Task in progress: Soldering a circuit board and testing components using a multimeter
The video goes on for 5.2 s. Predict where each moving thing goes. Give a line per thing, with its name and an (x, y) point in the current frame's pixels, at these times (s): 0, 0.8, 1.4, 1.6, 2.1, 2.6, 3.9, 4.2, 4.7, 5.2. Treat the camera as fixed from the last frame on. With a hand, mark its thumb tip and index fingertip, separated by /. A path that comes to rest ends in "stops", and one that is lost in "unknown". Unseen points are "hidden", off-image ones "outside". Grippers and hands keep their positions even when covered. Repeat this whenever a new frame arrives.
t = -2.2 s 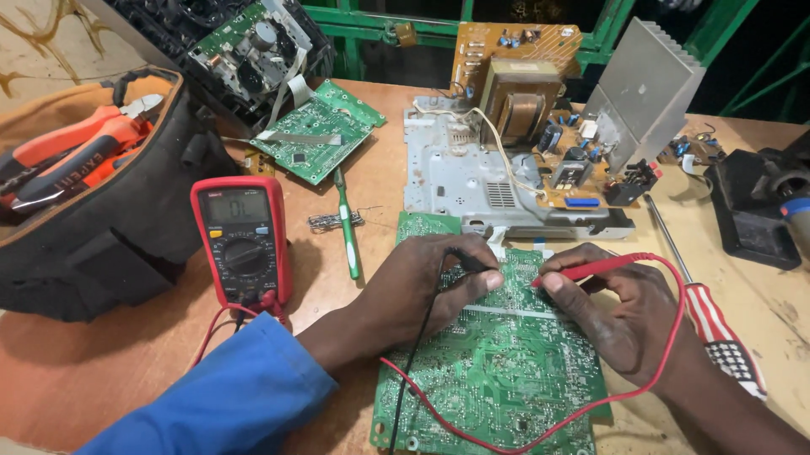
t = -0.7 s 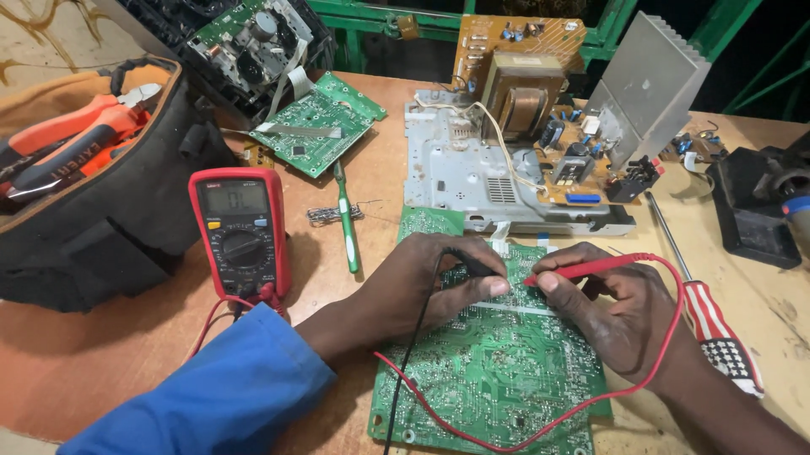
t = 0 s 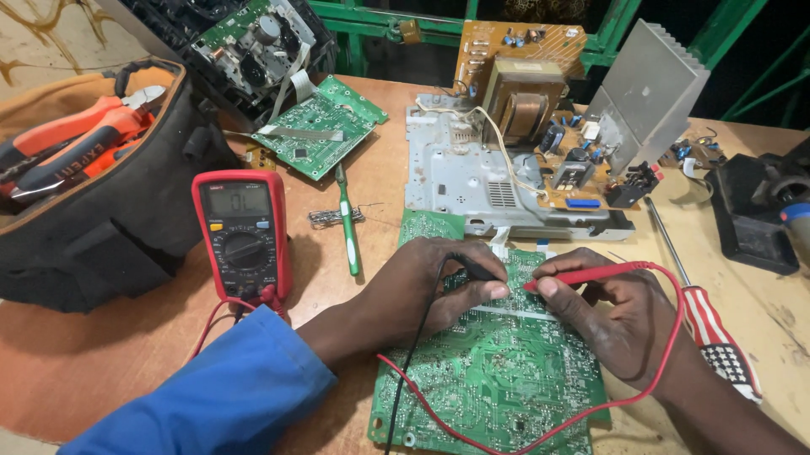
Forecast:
red multimeter probe: (578, 277) (580, 276) (583, 281) (580, 282) (578, 281) (579, 282) (581, 295) (589, 298) stops
black multimeter probe: (476, 269) (472, 261) (471, 259) (471, 259) (470, 259) (472, 260) (439, 231) (446, 242) (450, 247) (452, 249)
large green circuit board: (490, 345) (490, 345) (490, 345) (490, 345) (490, 345) (490, 345) (513, 359) (519, 364) stops
left hand: (507, 289)/(505, 287) (504, 282)/(504, 281) (504, 279)/(503, 280) (503, 279)/(502, 279) (503, 280)/(502, 280) (503, 281)/(503, 280) (472, 232)/(471, 236) (480, 248)/(474, 259) (483, 255)/(481, 267) (484, 256)/(482, 269)
right hand: (546, 286)/(536, 287) (546, 284)/(537, 286) (543, 288)/(543, 298) (543, 289)/(542, 298) (542, 292)/(539, 294) (541, 293)/(540, 291) (541, 298)/(525, 273) (547, 292)/(550, 279) (550, 291)/(547, 289) (547, 293)/(549, 292)

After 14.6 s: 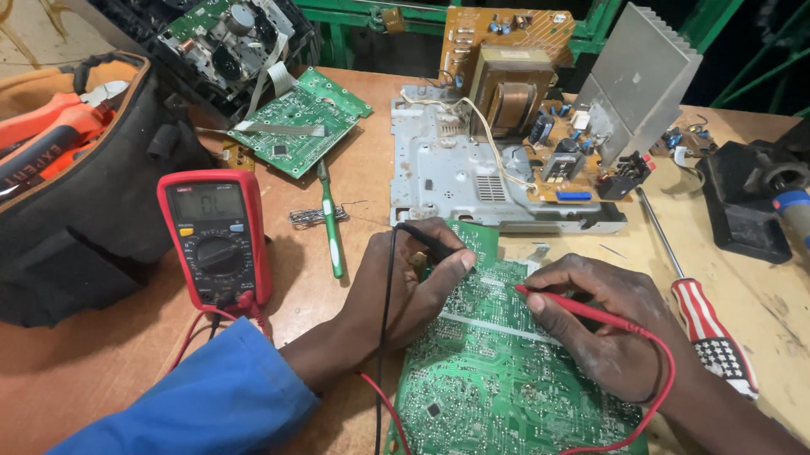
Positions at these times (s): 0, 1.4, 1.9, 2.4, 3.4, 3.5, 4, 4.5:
red multimeter probe: (577, 308) (576, 308) (576, 305) (576, 304) (594, 312) (594, 313) (578, 308) (577, 311)
black multimeter probe: (434, 244) (432, 242) (430, 241) (425, 235) (449, 264) stops
left hand: (474, 252)/(463, 266) (473, 250)/(461, 265) (469, 252)/(457, 262) (466, 245)/(454, 262) (490, 290)/(481, 296) stops
right hand: (533, 302)/(528, 293) (533, 305)/(531, 290) (535, 302)/(535, 289) (533, 302)/(532, 291) (545, 309)/(547, 316) (545, 311)/(547, 317) (531, 306)/(530, 304) (534, 311)/(533, 308)

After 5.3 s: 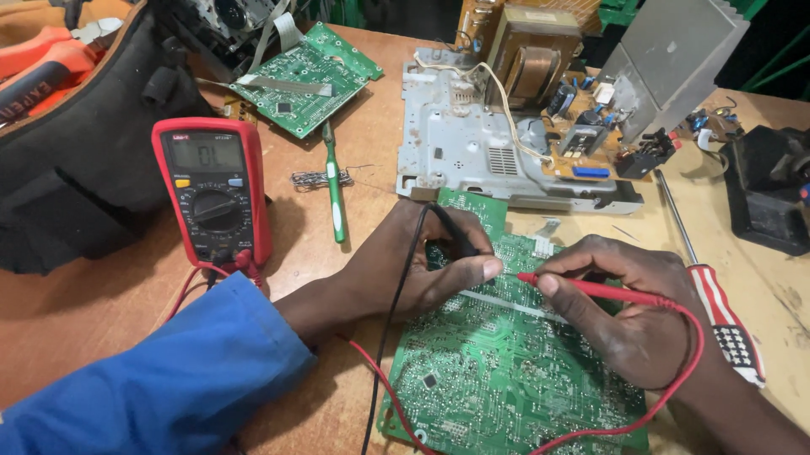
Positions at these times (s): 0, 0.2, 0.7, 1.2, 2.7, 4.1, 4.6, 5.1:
black multimeter probe: (457, 235) (457, 236) (460, 240) (461, 241) (464, 245) (477, 272) (474, 278) (476, 279)
left hand: (501, 266)/(489, 270) (503, 266)/(487, 274) (507, 269)/(491, 274) (507, 268)/(494, 275) (510, 277)/(495, 277) (514, 291)/(503, 288) (512, 298)/(500, 294) (513, 299)/(504, 294)

